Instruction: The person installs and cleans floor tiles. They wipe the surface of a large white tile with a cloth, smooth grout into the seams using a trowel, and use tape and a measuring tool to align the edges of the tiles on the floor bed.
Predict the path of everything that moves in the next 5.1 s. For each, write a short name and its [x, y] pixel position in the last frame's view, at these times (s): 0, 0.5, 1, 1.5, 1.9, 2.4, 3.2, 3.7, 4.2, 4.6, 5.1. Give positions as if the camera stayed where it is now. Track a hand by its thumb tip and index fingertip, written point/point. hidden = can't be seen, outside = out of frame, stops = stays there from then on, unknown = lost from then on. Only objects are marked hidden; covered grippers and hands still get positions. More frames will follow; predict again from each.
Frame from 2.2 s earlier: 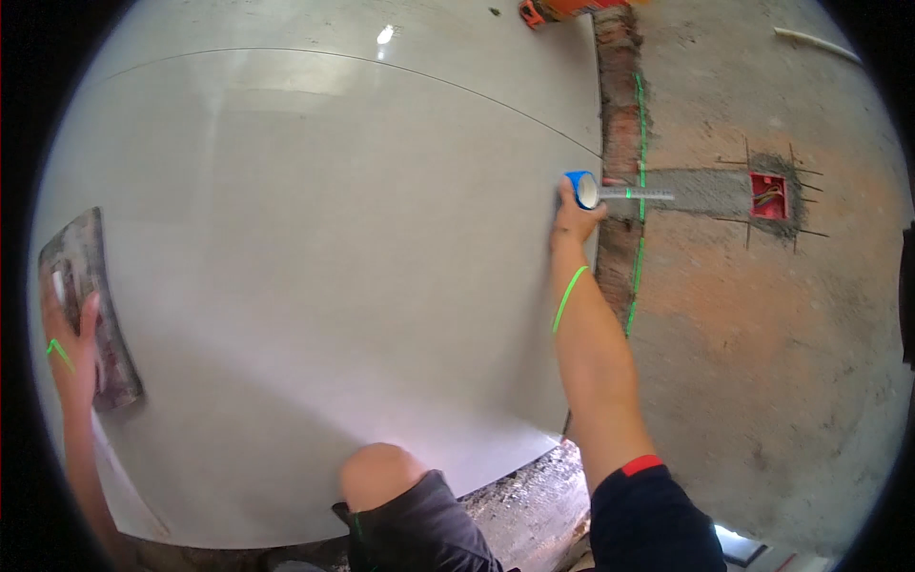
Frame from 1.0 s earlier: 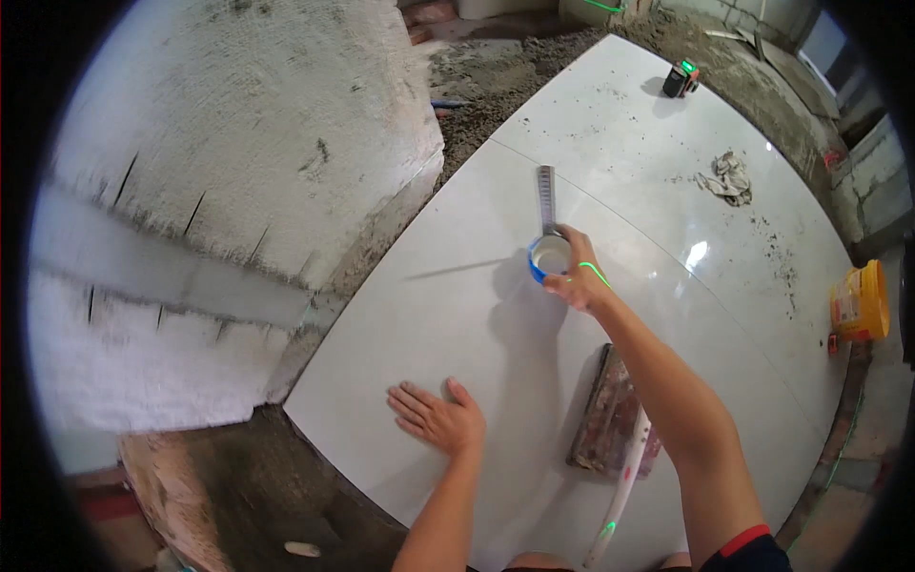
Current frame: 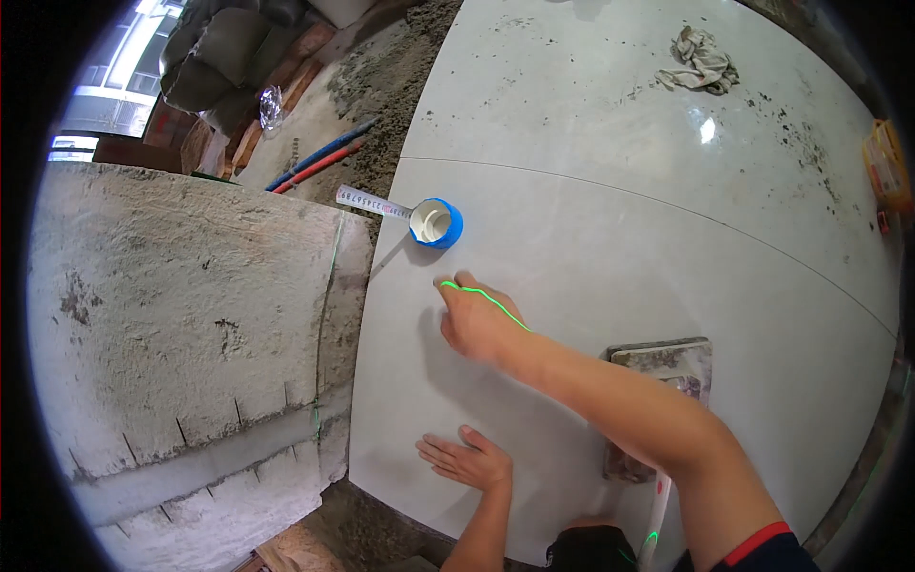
rectangular tile beater with white handle: [661, 389] [661, 389] [678, 457] [729, 462] [748, 519] [758, 531] [766, 537] [787, 523] [804, 523] [808, 509] [804, 529]
left hand: [465, 429]/[425, 439] [465, 418]/[425, 430] [549, 526]/[504, 521] [570, 528]/[525, 521] [561, 524]/[527, 518] [637, 540]/[615, 534] [630, 537]/[609, 531] unknown
right hand: [454, 315]/[447, 285] [662, 513]/[679, 515] [724, 546]/[723, 552] [785, 522]/[787, 521] [774, 552]/[774, 554] [782, 563]/outside [765, 569]/outside [783, 564]/[765, 568] outside [793, 559]/[776, 564] outside

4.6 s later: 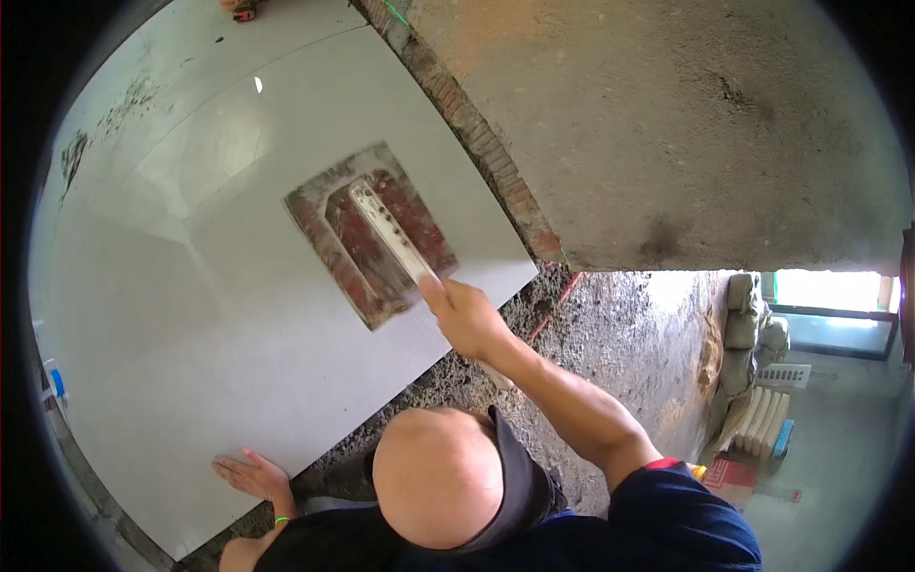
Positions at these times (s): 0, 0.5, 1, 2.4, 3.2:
rectangular tile beater with white handle: [370, 235] [404, 250] [248, 302] [179, 351] [169, 328]
left hand: [243, 449]/[214, 456] [247, 447]/[216, 454] [248, 448]/[221, 464] [248, 455]/[234, 473] [208, 492]/[196, 510]
right hand: [435, 286]/[448, 312] [480, 339]/[479, 337] [310, 353]/[320, 344] [153, 416]/[191, 411] [195, 485]/[217, 460]

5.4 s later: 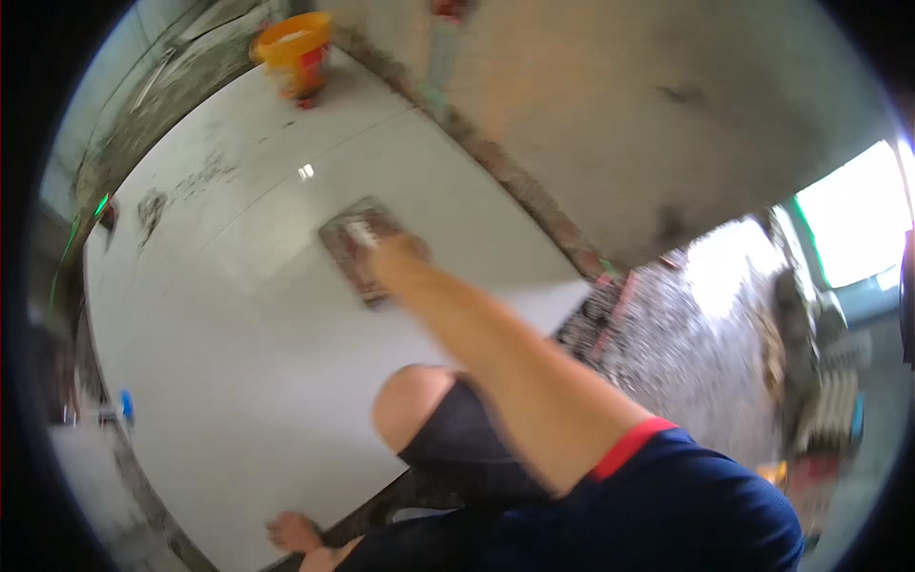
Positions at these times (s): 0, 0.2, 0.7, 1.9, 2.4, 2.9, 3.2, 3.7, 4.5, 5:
blue cylindrical height gauge with steel ruler: [124, 408] [124, 408] [124, 408] [436, 265] [544, 290] [544, 281] [544, 281] [554, 275] [384, 118] [349, 112]
rectangular tile beater with white handle: [365, 246] [315, 217] stops
left hand: [284, 500]/[275, 508] [274, 514]/[265, 520] [251, 496]/[237, 511] [245, 488]/[230, 496] [261, 473]/[245, 483] [259, 479]/[243, 490] [260, 480]/[243, 490] [256, 461]/[235, 465] [207, 331]/[188, 330] [231, 337]/[205, 337]
right hand: [399, 276]/[421, 289] [270, 253]/[302, 247] [144, 384]/[146, 370] [436, 268]/[444, 272] [535, 295]/[548, 292] [502, 375]/[511, 374] [512, 359]/[523, 350] [552, 281]/[562, 283] [389, 129]/[401, 117] [351, 127]/[362, 125]

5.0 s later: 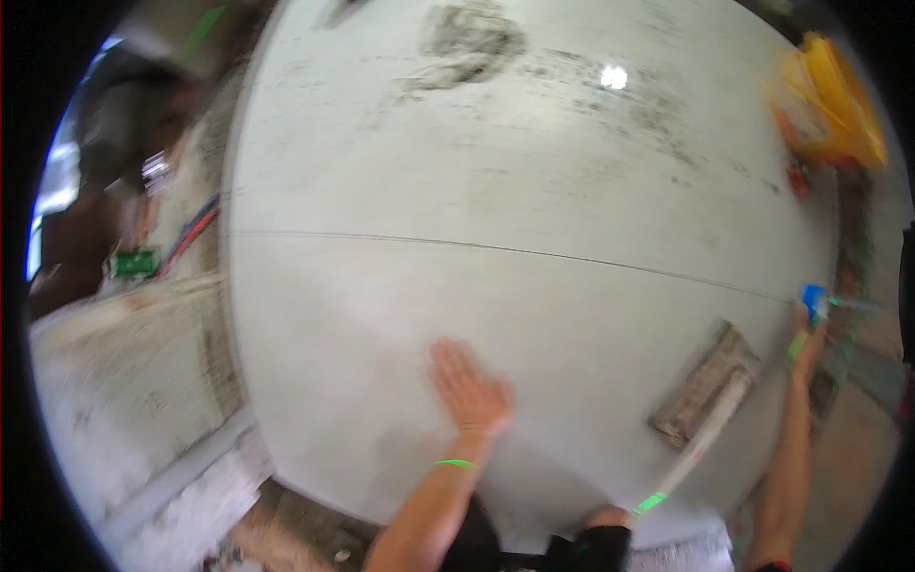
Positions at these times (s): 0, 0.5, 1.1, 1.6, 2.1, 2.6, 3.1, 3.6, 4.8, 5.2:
blue cylindrical height gauge with steel ruler: [815, 302] [396, 426] [240, 294] [239, 295] [277, 468] stops
rectangular tile beater with white handle: [706, 389] [706, 389] [706, 389] [706, 389] [706, 389] [706, 389] [700, 391] [365, 475] [385, 447] [411, 423]
left hand: [494, 379]/[454, 347] [426, 458]/[407, 386] [261, 299]/[240, 295] [254, 288]/[234, 293] [283, 465]/[268, 470] [326, 473]/[312, 480] [329, 468]/[316, 477] [332, 469]/[313, 472] stops
right hand: [798, 305]/[800, 306] [443, 448]/[427, 422] [493, 379]/[484, 355] [495, 379]/[484, 354] [519, 374]/[505, 348] [732, 457]/[742, 444] [716, 416]/[704, 417] [475, 556]/[492, 548] [446, 485]/[481, 491] [471, 460]/[502, 459]

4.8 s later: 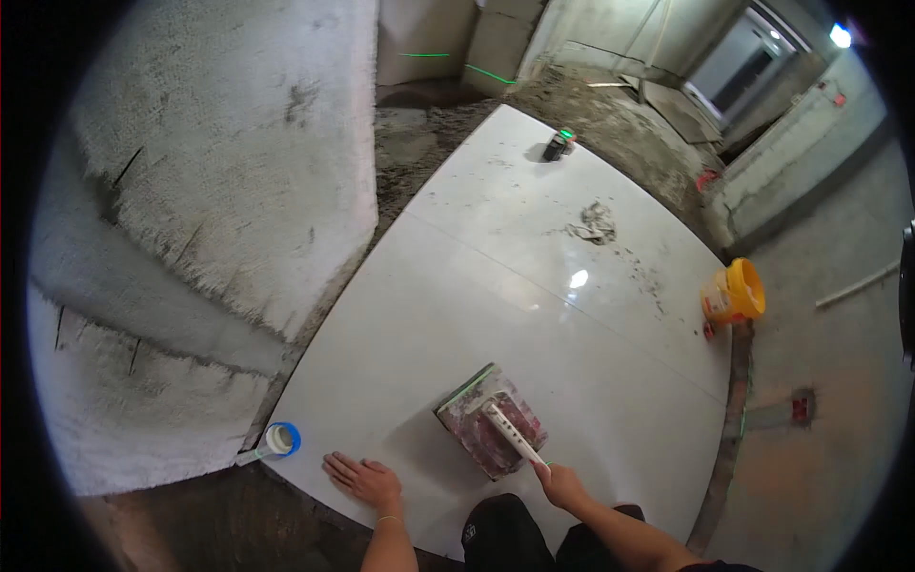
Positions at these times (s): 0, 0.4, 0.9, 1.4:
blue cylindrical height gauge with steel ruler: [282, 439] [282, 439] [282, 439] [301, 428]
left hand: [364, 462]/[334, 455] [364, 462]/[335, 455] [374, 442]/[335, 434] [350, 436]/[320, 418]
right hand: [533, 459]/[543, 477] [538, 451]/[547, 463] [572, 485]/[577, 498] [634, 529]/[631, 528]

